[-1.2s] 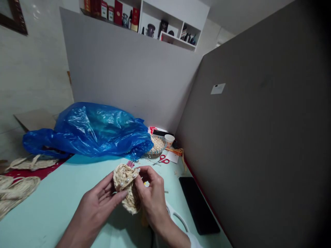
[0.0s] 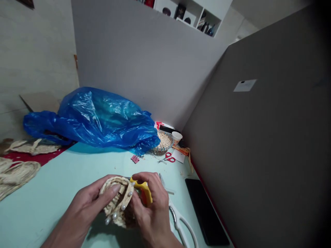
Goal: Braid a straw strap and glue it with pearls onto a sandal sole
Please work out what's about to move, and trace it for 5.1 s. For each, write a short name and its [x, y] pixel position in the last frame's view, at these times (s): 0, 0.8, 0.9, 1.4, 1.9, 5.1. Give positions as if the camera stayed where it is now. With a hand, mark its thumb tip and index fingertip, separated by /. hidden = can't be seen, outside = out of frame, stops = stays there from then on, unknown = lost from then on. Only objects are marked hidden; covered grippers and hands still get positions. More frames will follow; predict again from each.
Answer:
woven straw sandal with pearl strap: [118, 201] [114, 211] [113, 211] [114, 209] [110, 214] [131, 203]
left hand: [125, 188]/[128, 177] [122, 188]/[126, 186] [123, 188]/[126, 188] [125, 192]/[127, 190] [117, 199]/[115, 199] [120, 212]/[125, 185]
right hand: [134, 190]/[132, 184] [128, 197]/[123, 197] [128, 197]/[124, 198] [130, 196]/[127, 198] [136, 200]/[126, 199] [135, 208]/[141, 192]

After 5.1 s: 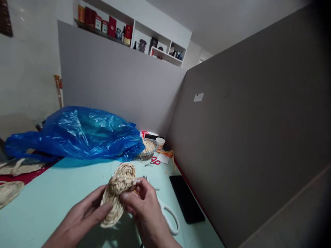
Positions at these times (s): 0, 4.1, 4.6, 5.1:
woven straw sandal with pearl strap: [118, 193] [97, 236] stops
left hand: [109, 198]/[113, 183] outside unknown
right hand: [121, 195]/[127, 185] [127, 236]/[125, 217] [122, 244]/[117, 230] outside/[113, 233]

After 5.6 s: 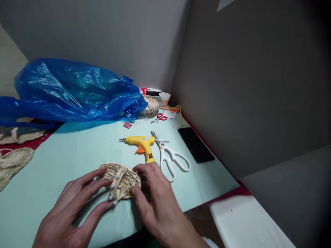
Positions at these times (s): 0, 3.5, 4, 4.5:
woven straw sandal with pearl strap: [119, 181] hidden [103, 170] [103, 151]
right hand: [137, 188]/[131, 175] [145, 166]/[143, 166] [126, 166]/[119, 171] [117, 154]/[117, 155]

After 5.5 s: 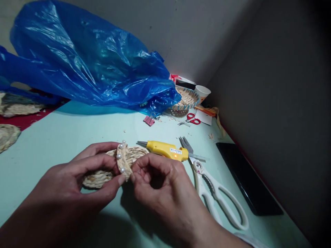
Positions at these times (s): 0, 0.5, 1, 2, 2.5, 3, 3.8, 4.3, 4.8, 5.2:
woven straw sandal with pearl strap: [116, 166] [116, 163] [117, 160] [119, 163] [119, 164] [118, 163] [117, 163] [109, 173] [101, 189] [105, 183]
left hand: [119, 175]/[113, 175] [118, 168]/[116, 166] [119, 164]/[115, 167] [123, 165]/[121, 167] [120, 169]/[121, 170] [124, 170]/[122, 167] [115, 172]/[117, 169] [117, 159]/[114, 149] [119, 169]/[124, 155] [117, 172]/[119, 142]
right hand: [136, 183]/[135, 185] [128, 177]/[136, 189] [131, 172]/[125, 178] [136, 171]/[129, 177] [140, 173]/[133, 183] [135, 170]/[128, 172] [135, 174]/[122, 175] [139, 172]/[131, 171] [134, 177]/[129, 174] [131, 185]/[130, 162]

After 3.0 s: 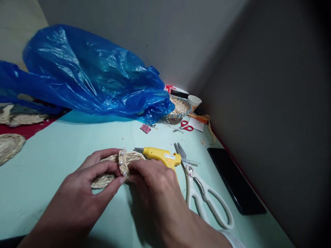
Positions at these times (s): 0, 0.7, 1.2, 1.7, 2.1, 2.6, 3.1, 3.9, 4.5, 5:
woven straw sandal with pearl strap: [117, 169] [116, 169] [109, 177] [103, 191] [105, 187] [107, 189] [108, 189] [104, 195] [102, 199] [101, 199]
left hand: [122, 175]/[121, 173] [114, 177]/[115, 175] [116, 165]/[113, 156] [118, 174]/[123, 161] [116, 176]/[118, 149] [125, 177]/[114, 151] [125, 177]/[114, 150] [122, 193]/[121, 159] [122, 183]/[119, 165] [122, 182]/[119, 153]
right hand: [132, 174]/[126, 177] [132, 178]/[121, 180] [136, 176]/[129, 175] [132, 179]/[128, 177] [129, 186]/[128, 167] [127, 179]/[126, 173] [128, 184]/[126, 174] [115, 194]/[121, 186] [119, 190]/[121, 183] [120, 194]/[123, 173]

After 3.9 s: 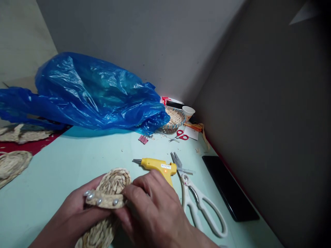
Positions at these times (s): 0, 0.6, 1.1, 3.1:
left hand: [122, 204]/[120, 171] [121, 195]/[118, 177] [121, 193]/[118, 165] [114, 190]/[110, 163]
right hand: [115, 205]/[120, 198] [119, 201]/[121, 194] [120, 205]/[122, 185] [177, 176]/[184, 182]

